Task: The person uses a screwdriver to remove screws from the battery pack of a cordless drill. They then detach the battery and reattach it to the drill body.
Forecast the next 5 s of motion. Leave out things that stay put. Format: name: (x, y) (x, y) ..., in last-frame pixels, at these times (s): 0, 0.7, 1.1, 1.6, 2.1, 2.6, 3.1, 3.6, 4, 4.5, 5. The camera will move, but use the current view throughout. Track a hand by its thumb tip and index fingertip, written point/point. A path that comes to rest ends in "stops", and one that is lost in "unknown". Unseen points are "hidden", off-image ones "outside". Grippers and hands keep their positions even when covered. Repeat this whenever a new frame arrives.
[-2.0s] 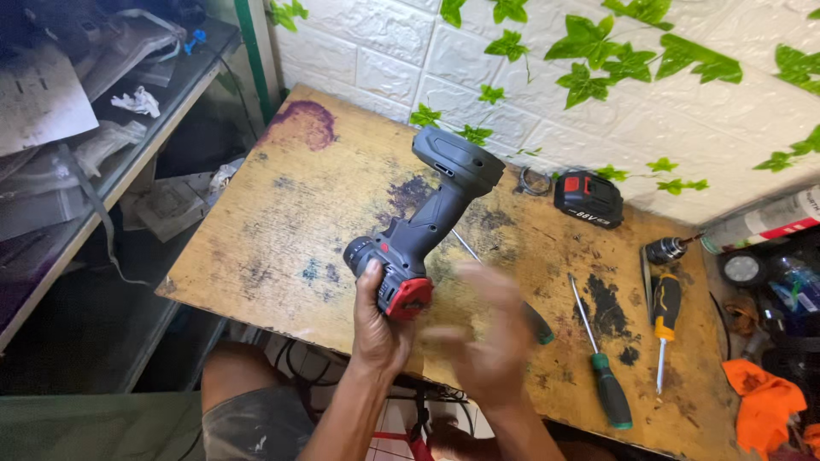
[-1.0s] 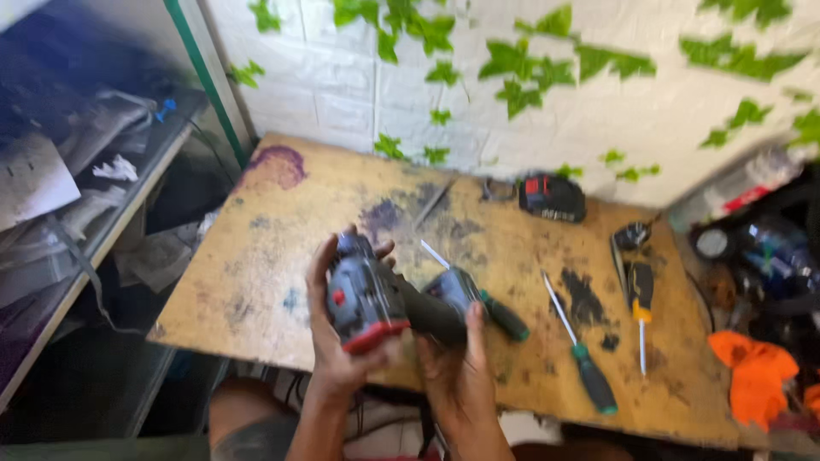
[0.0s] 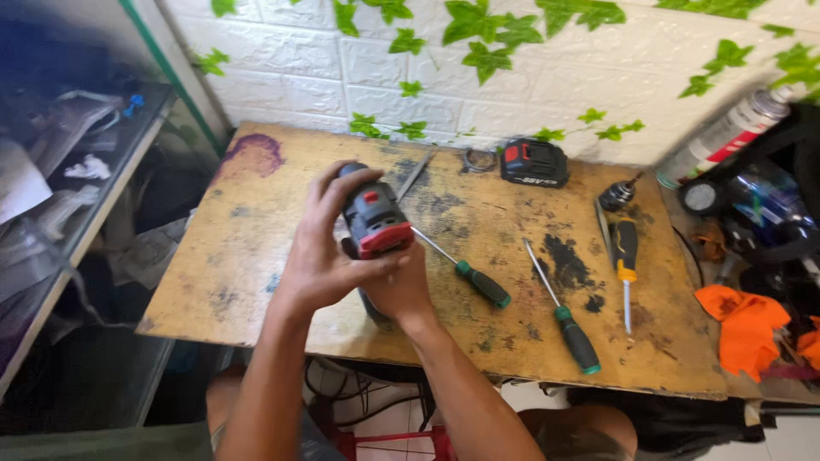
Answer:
gray and red cordless drill: (375, 224) (394, 232) (383, 230) (371, 231) (377, 233) stops
long green and black screwdriver: (461, 268) (461, 268) (461, 268) (461, 268) (461, 268) (461, 268) (483, 275) (517, 387) (520, 392) (525, 375) (518, 369)
small dark screw: hidden hidden hidden hidden hidden hidden (413, 312) (413, 315) (420, 322) (404, 268) (399, 263)
left hand: (404, 262)/(380, 177) (415, 263)/(381, 186) (419, 265)/(310, 204) (425, 278)/(348, 231) (417, 320)/(371, 296) (452, 331)/(456, 329) (407, 312)/(412, 308) (406, 319)/(416, 313) (414, 321)/(424, 318) (407, 282)/(421, 268) (400, 277)/(417, 261)
right hand: (355, 255)/(361, 248) (543, 229)/(540, 216) (578, 228)/(575, 230) (578, 225)/(573, 222) (579, 235)/(572, 233) (462, 339)/(464, 331) (493, 301)/(490, 274) (532, 409)/(536, 382) (536, 406)/(536, 382) (535, 404)/(543, 358) (528, 396)/(534, 356)

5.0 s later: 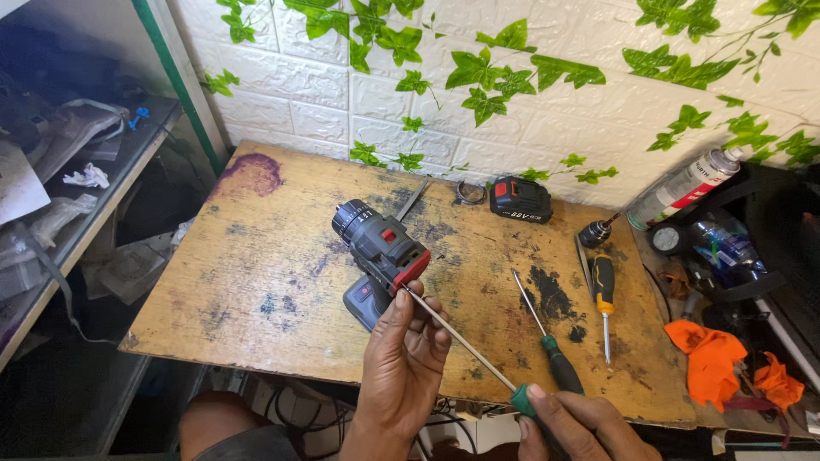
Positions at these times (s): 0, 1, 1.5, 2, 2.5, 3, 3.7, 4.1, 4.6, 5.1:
long green and black screwdriver: (515, 391) (519, 380) (529, 356) (533, 358) (529, 348) (525, 352) (531, 345) (525, 353) (531, 355) (530, 344)
small dark screw: (402, 286) (405, 288) (416, 294) (417, 295) (415, 295) (413, 296) (416, 299) hidden hidden hidden
left hand: (403, 299)/(419, 285) (417, 289)/(377, 214) (423, 275)/(373, 229) (424, 277)/(368, 234) stops
right hand: (525, 416)/(531, 377) (527, 403)/(545, 394) (531, 377)/(552, 360) (544, 375)/(556, 356) (528, 365)/(556, 349) (536, 364)/(548, 347) (536, 358)/(556, 347) (534, 368)/(546, 343) (540, 360)/(549, 336) (533, 371)/(560, 347)

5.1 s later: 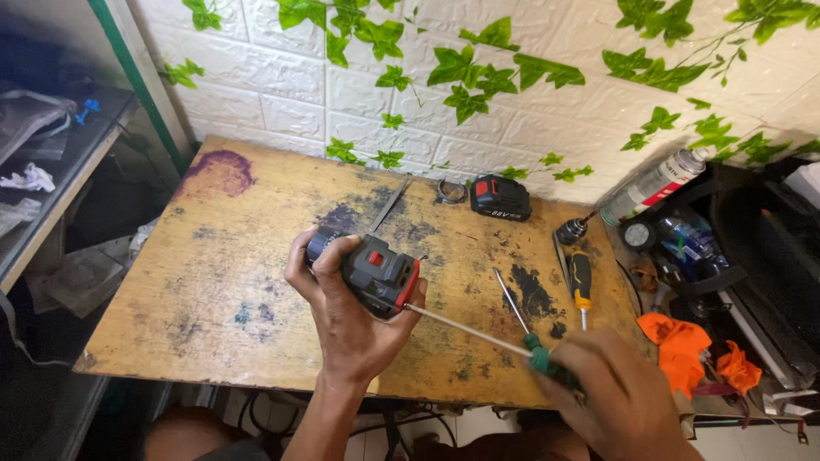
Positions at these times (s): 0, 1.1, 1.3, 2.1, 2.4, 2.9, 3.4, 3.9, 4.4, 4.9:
gray and red cordless drill: (373, 273) (370, 277) (370, 274) (367, 275) (364, 278) (361, 276) (360, 273) (359, 275) (354, 276) (349, 275)
long green and black screwdriver: (529, 355) (521, 366) (529, 353) (522, 350) (516, 363) (518, 359) (516, 360) (514, 358) stops
right hand: (528, 380)/(556, 355) (522, 381)/(527, 367) (535, 374)/(548, 350) (533, 412)/(530, 353) (518, 377)/(522, 364) (525, 381)/(520, 356) (522, 388)/(519, 361) (521, 391)/(515, 355) (519, 386)/(520, 361) (515, 378)/(519, 362)

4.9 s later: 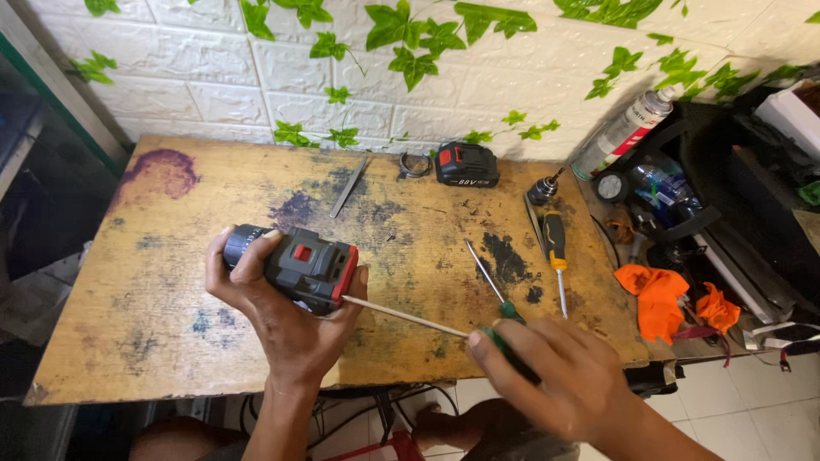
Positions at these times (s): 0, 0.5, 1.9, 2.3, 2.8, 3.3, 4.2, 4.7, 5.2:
gray and red cordless drill: (301, 268) (286, 255) stops
long green and black screwdriver: (468, 336) (547, 320) (516, 359) (514, 366) (510, 369) (499, 368) (492, 377) (479, 316) (458, 296)
small dark screw: hidden hidden (417, 300) (410, 306) (401, 302) (391, 302) (383, 303) (359, 251) (344, 238)
left hand: (353, 271)/(277, 242) (334, 261)/(261, 228) (409, 302)/(414, 303) (401, 303)/(404, 302) (395, 303)/(403, 299) (383, 306)/(396, 298) (380, 303)/(391, 301) (358, 261)/(366, 249) (346, 247)/(349, 232)
right hand: (476, 357)/(476, 341) (533, 327)/(529, 306) (522, 385)/(519, 354) (520, 394)/(515, 363) (515, 397)/(512, 365) (507, 397)/(502, 364) (498, 395)/(490, 371) (486, 341)/(484, 315) (468, 319)/(466, 296)

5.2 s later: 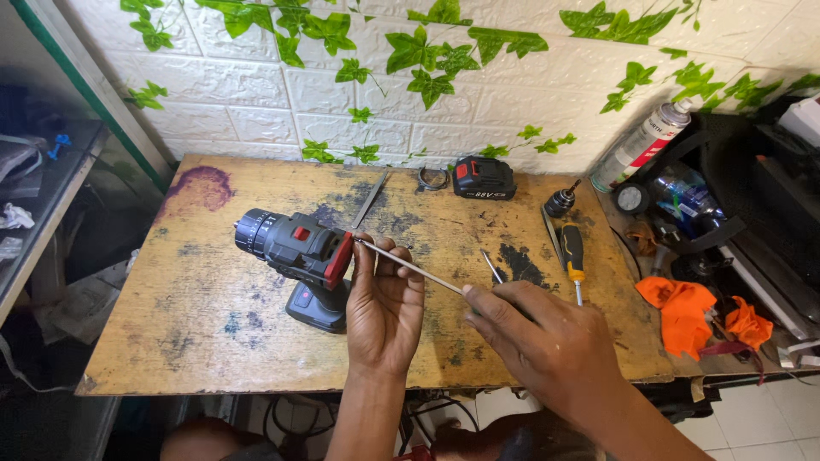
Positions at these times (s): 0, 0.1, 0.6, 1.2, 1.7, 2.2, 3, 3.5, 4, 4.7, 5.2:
gray and red cordless drill: (301, 257) (301, 257) (301, 257) (321, 250) (329, 265) (336, 262) (372, 290) stops
long green and black screwdriver: (463, 293) (462, 293) (469, 292) (471, 281) (475, 271) (470, 242) (286, 184) (316, 181) (310, 192) stops
small dark screw: (359, 241) (358, 240) (358, 240) (356, 234) (358, 238) (351, 223) (279, 268) (275, 270) (272, 270) (279, 270) hidden
left hand: (360, 249)/(363, 235) (360, 250)/(364, 235) (373, 297)/(349, 291) (357, 235)/(348, 228) (371, 279)/(346, 250) (344, 260)/(350, 229) (355, 283)/(334, 259) (369, 308)/(328, 269) (375, 313)/(329, 275) stops
right hand: (472, 315)/(469, 293) (471, 314)/(468, 290) (467, 308)/(481, 292) (475, 302)/(489, 275) (482, 294)/(506, 268) (501, 239)/(522, 223) (261, 153)/(266, 72) (342, 130)/(343, 71) (312, 150)/(326, 88) (326, 137)/(316, 73) (335, 135)/(312, 76)

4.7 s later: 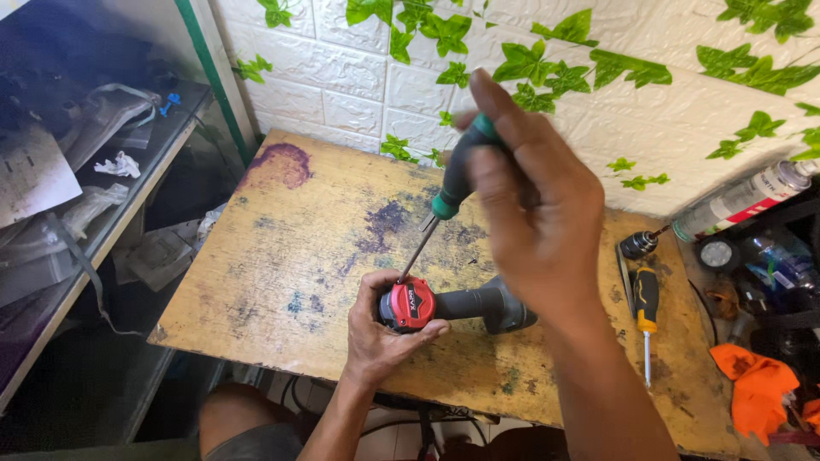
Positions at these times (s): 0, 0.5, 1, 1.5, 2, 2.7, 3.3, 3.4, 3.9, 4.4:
long green and black screwdriver: (446, 204) (448, 205) (448, 212) (445, 207) (459, 218) (466, 222) (455, 224) (467, 223) (456, 219) (451, 226)
right hand: (479, 153)/(486, 86) (482, 151)/(487, 89) (439, 167)/(480, 108) (459, 178)/(485, 108) (464, 166)/(497, 129) (464, 173)/(502, 127) (486, 179)/(501, 106) (462, 169)/(495, 124) (465, 187)/(493, 111) (457, 190)/(489, 115)

